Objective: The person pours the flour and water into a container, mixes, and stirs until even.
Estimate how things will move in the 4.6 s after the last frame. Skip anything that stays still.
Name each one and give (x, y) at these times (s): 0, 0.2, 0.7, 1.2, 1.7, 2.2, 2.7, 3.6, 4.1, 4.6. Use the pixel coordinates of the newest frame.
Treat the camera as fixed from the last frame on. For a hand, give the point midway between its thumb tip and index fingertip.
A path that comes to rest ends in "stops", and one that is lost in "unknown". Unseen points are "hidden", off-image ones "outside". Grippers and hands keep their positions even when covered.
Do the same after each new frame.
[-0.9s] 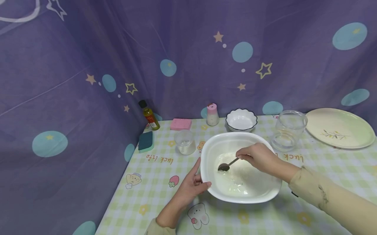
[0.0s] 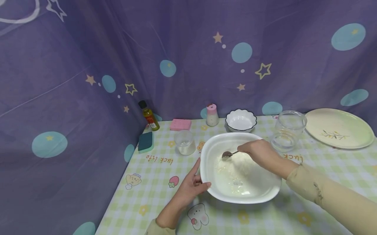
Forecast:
dark brown wooden spoon: (232, 154) (237, 153) (252, 155) (253, 165) (239, 166) (238, 156) (252, 155) (255, 169) (244, 172) (232, 168)
right hand: (237, 152) (242, 150) (256, 148) (257, 155) (243, 156) (244, 148) (256, 148) (258, 157) (247, 160) (236, 157)

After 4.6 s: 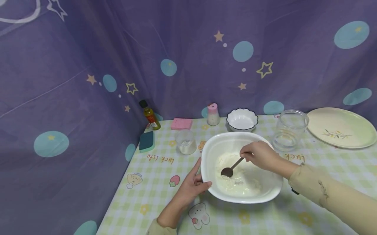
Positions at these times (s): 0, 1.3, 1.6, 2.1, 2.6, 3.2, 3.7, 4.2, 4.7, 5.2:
dark brown wooden spoon: (233, 167) (252, 152) (259, 156) (253, 175) (244, 159) (254, 155) (262, 169) (244, 174) (249, 162) (254, 153)
right hand: (237, 157) (258, 147) (269, 147) (256, 161) (250, 153) (260, 150) (263, 156) (250, 162) (254, 153) (259, 147)

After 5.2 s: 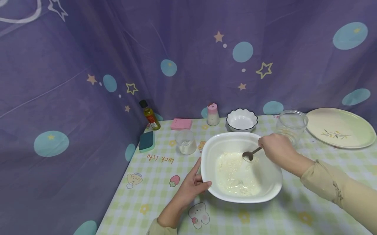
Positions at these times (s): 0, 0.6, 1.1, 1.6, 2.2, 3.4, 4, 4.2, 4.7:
dark brown wooden spoon: (253, 153) (256, 155) (256, 153) (258, 154) (261, 159) (230, 161) (229, 151) (234, 151) (253, 152)
right hand: (258, 147) (260, 149) (261, 149) (263, 150) (266, 152) (236, 157) (237, 147) (242, 148) (261, 149)

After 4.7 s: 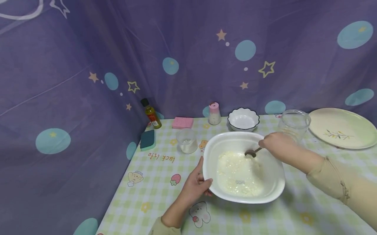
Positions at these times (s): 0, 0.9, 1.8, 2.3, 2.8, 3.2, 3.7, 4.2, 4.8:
dark brown wooden spoon: (255, 151) (243, 165) (247, 157) (241, 158) (244, 153) (257, 159) (252, 177) (236, 173) (253, 159)
right hand: (263, 149) (250, 158) (255, 152) (248, 153) (252, 150) (263, 152) (258, 166) (243, 165) (259, 155)

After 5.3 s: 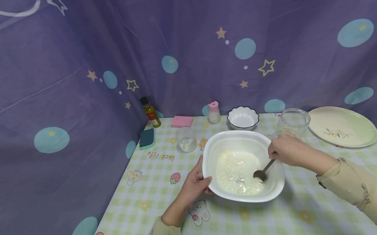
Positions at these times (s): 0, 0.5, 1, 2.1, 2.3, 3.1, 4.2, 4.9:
dark brown wooden spoon: (265, 170) (249, 180) (236, 168) (261, 158) (263, 164) (246, 178) (235, 161) (255, 152)
right hand: (267, 159) (253, 169) (243, 161) (265, 152) (266, 155) (250, 168) (241, 155) (260, 147)

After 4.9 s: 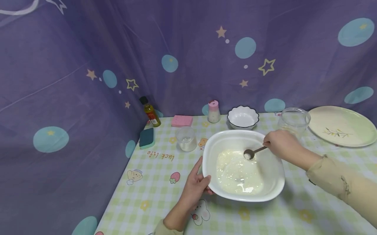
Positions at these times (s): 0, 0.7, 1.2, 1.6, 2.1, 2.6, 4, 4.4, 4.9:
dark brown wooden spoon: (255, 151) (256, 176) (235, 170) (230, 160) (238, 151) (256, 151) (243, 165) (240, 157) (246, 152)
right hand: (260, 147) (260, 165) (242, 162) (238, 155) (246, 149) (261, 148) (249, 158) (248, 152) (252, 147)

